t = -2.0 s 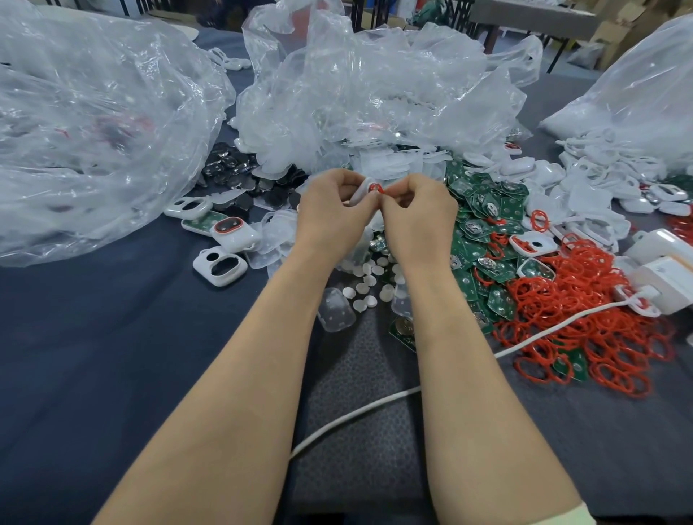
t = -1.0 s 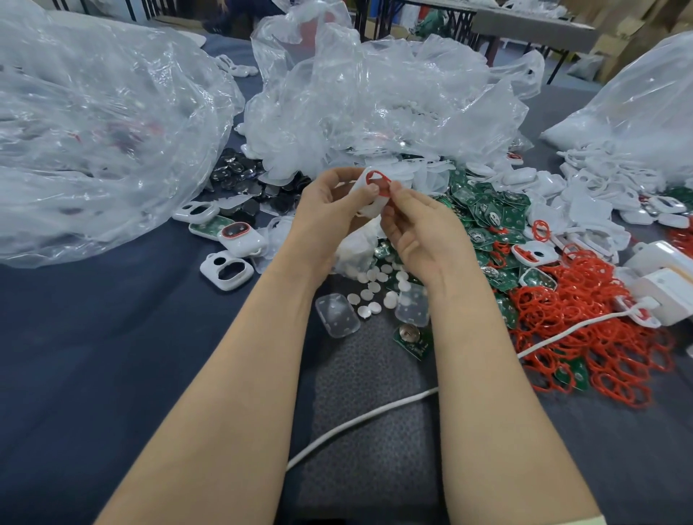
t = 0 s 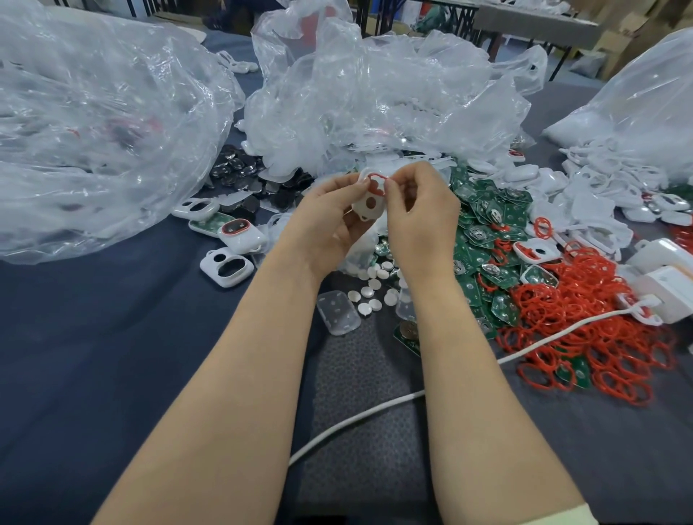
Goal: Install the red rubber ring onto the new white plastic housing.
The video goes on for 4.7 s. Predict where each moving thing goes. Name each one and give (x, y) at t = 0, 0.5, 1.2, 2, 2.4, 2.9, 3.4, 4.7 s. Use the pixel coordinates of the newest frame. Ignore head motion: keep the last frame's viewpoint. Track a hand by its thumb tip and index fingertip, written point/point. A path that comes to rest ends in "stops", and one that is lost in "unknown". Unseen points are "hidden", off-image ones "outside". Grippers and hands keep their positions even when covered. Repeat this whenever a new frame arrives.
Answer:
left hand: (371, 181)/(371, 180) (370, 181)/(369, 182) (373, 177)/(371, 183) (359, 177)/(368, 183) (362, 176)/(369, 183) (376, 182)/(373, 188) (354, 178)/(365, 185) (372, 186)/(372, 195)

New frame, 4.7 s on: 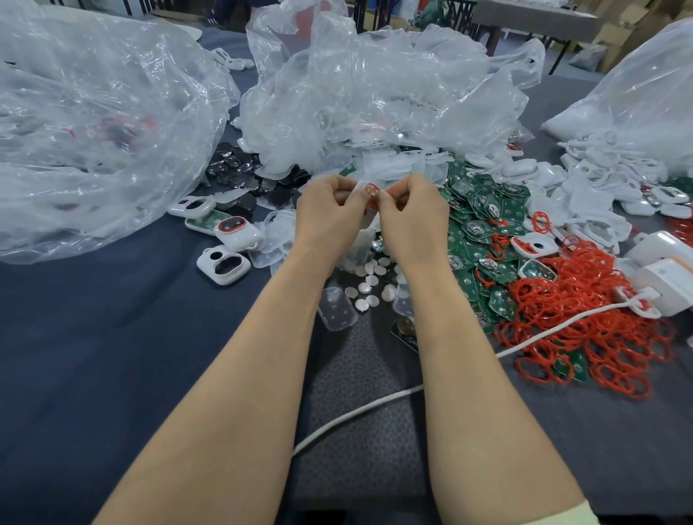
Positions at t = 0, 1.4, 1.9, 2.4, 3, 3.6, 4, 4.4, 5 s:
white plastic housing shell: (366, 200) (363, 199) (365, 199) (366, 195) (364, 192) (369, 190) (369, 189) (372, 194) (383, 178)
red rubber ring: (371, 194) (377, 180) (373, 185) (372, 185) (370, 182) (373, 178) (372, 181) (373, 183) (388, 167)
left hand: (369, 183)/(369, 192) (361, 172)/(363, 178) (356, 172)/(362, 176) (375, 177)/(371, 183) (363, 174)/(364, 179) (374, 184)/(370, 177) (377, 184)/(371, 181) (378, 189)/(368, 184) (362, 174)/(364, 171)
right hand: (382, 185)/(385, 193) (389, 175)/(385, 182) (383, 178)/(379, 185) (383, 180)/(378, 191) (376, 180)/(378, 186) (385, 172)/(370, 192) (384, 170)/(378, 189) (387, 169)/(379, 184) (398, 168)/(399, 172)

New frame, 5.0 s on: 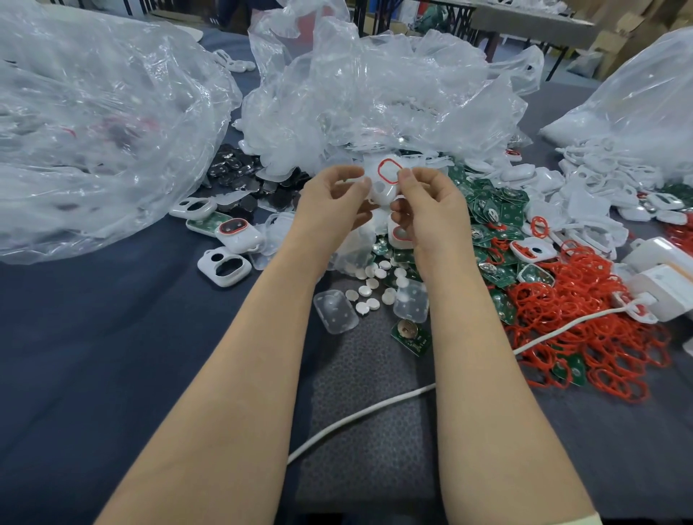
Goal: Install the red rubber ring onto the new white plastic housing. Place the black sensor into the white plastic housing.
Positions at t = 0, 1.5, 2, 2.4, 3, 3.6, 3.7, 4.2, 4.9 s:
white plastic housing shell: (384, 182) (236, 127) (363, 177) (360, 184) (351, 177) (365, 188) (366, 188) (364, 190) (369, 195)
red rubber ring: (390, 171) (237, 120) (361, 168) (359, 176) (349, 168) hidden hidden hidden hidden
black oval sensor: hidden hidden (392, 172) (377, 169) (373, 171) (364, 179) (365, 179) (364, 182) (365, 186)
left hand: (364, 178)/(366, 174) (238, 126)/(235, 122) (356, 182)/(358, 166) (353, 185)/(357, 171) (340, 178)/(346, 163) (363, 181)/(362, 184) (363, 181)/(362, 186) (357, 177)/(358, 183) (360, 184)/(365, 183)
right hand: (400, 172)/(401, 176) (258, 193)/(258, 195) (398, 179)/(398, 172) (386, 179)/(390, 166) (372, 178)/(381, 167) (378, 176)/(375, 177) (375, 177)/(377, 176) (373, 184)/(383, 174) (376, 183)/(378, 181)

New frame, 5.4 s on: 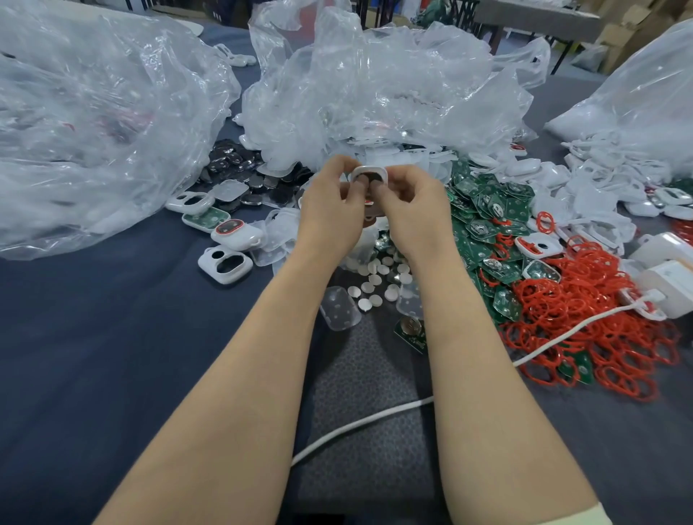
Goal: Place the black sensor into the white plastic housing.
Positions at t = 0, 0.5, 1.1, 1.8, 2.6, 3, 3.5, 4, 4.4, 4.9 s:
white plastic housing shell: (369, 184) (371, 174) (375, 161) (371, 161) (383, 159) (382, 162) (363, 154) (227, 66) (217, 65) (315, 134)
red rubber ring: hidden (366, 165) (375, 171) (372, 171) (380, 171) (381, 175) (366, 165) (244, 78) (232, 77) (326, 138)
black oval sensor: (369, 178) (372, 175) (375, 171) (372, 171) (380, 171) (381, 176) (367, 165) (244, 78) (232, 77) (327, 137)
assembled white device with red-rimmed face: (236, 234) (236, 234) (236, 234) (236, 234) (236, 234) (236, 234) (236, 234) (253, 235) (270, 236) (261, 271)
left hand: (358, 178)/(366, 174) (345, 158)/(355, 167) (361, 168)/(363, 158) (360, 169)/(363, 161) (366, 165)/(364, 168) (367, 170)/(367, 171) (359, 161)/(355, 162) (239, 82)/(236, 88) (226, 84)/(229, 88) (326, 137)/(323, 139)
right hand: (374, 183)/(370, 178) (383, 176)/(375, 167) (386, 173)/(393, 160) (381, 172)/(379, 165) (390, 172)/(385, 166) (391, 174)/(382, 167) (379, 167)/(368, 174) (261, 232)/(261, 209) (287, 224)/(269, 213) (375, 173)/(362, 173)

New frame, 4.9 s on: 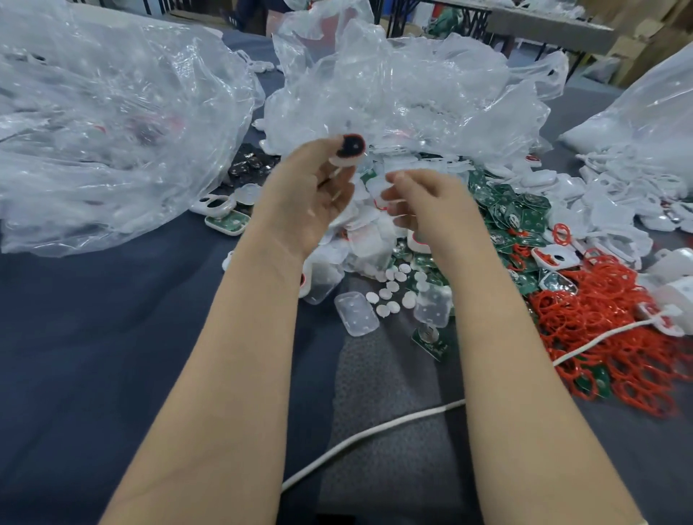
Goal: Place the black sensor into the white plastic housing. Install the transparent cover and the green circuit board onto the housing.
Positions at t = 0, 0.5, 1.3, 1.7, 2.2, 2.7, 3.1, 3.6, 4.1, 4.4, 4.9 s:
white plastic housing shell: (340, 143) (405, 186) (409, 187) (409, 184) (407, 175) (376, 203) (398, 196) (399, 184) (382, 185) (269, 98) (240, 94)
red rubber ring: (350, 146) (405, 191) (410, 193) (409, 192) (398, 184) hidden hidden hidden hidden hidden (233, 82)
black oval sensor: (351, 146) (405, 192) (410, 193) (409, 192) (398, 184) (377, 196) (399, 190) (394, 185) (389, 180) (264, 83) (233, 81)
left hand: (350, 145)/(348, 148) (402, 191)/(401, 194) (398, 193)/(404, 193) (399, 187)/(399, 186) (371, 178)/(391, 188) (374, 204)/(379, 185) (387, 198)/(407, 179) (373, 186)/(387, 186) (395, 185)/(395, 180) (261, 91)/(260, 99) (235, 94)/(239, 102)
right hand: (395, 182)/(382, 181) (415, 192)/(412, 189) (418, 191)/(412, 193) (417, 189)/(414, 186) (404, 186)/(411, 178) (405, 208)/(382, 194) (400, 188)/(402, 188) (415, 185)/(408, 179) (394, 181)/(393, 178) (291, 253)/(287, 226) (296, 274)/(315, 275)

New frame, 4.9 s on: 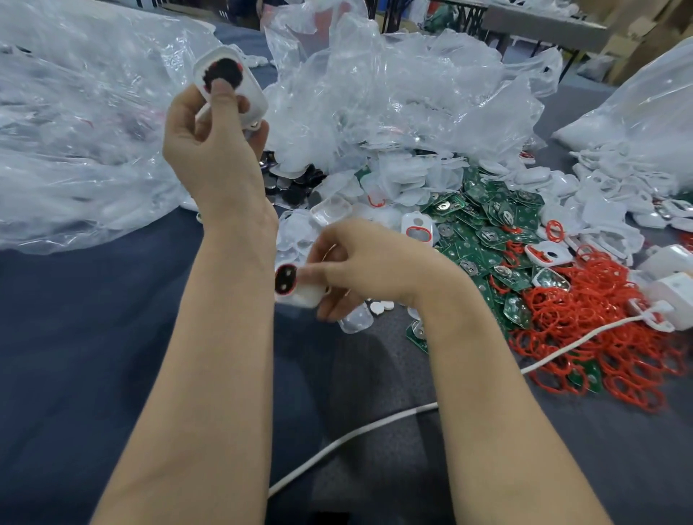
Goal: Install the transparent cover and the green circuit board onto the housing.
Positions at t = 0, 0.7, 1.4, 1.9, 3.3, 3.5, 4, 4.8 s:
white plastic housing shell: (231, 87) (219, 97) (220, 100) (219, 103) (402, 181) (399, 186) (405, 179) (411, 198)
red rubber ring: (223, 75) (213, 85) (212, 88) (211, 93) hidden hidden (418, 181) (411, 184)
black oval sensor: (223, 74) (213, 85) (213, 88) (212, 92) hidden hidden (418, 181) (411, 184)
assembled white device with red-rimmed face: (299, 284) (287, 253) (281, 285) (279, 287) (271, 287) stops
left hand: (226, 87)/(230, 95) (215, 94)/(218, 100) (217, 99)/(221, 108) (217, 104)/(220, 109) (389, 162)/(398, 193) (391, 178)/(397, 185) (411, 196)/(405, 193) (403, 186)/(409, 194)
right hand: (290, 271)/(309, 272) (295, 252)/(305, 258) (273, 259)/(298, 273) (274, 258)/(295, 276) (413, 179)/(412, 182) (403, 184)/(401, 182) (416, 181)/(421, 172) (422, 181)/(421, 175)

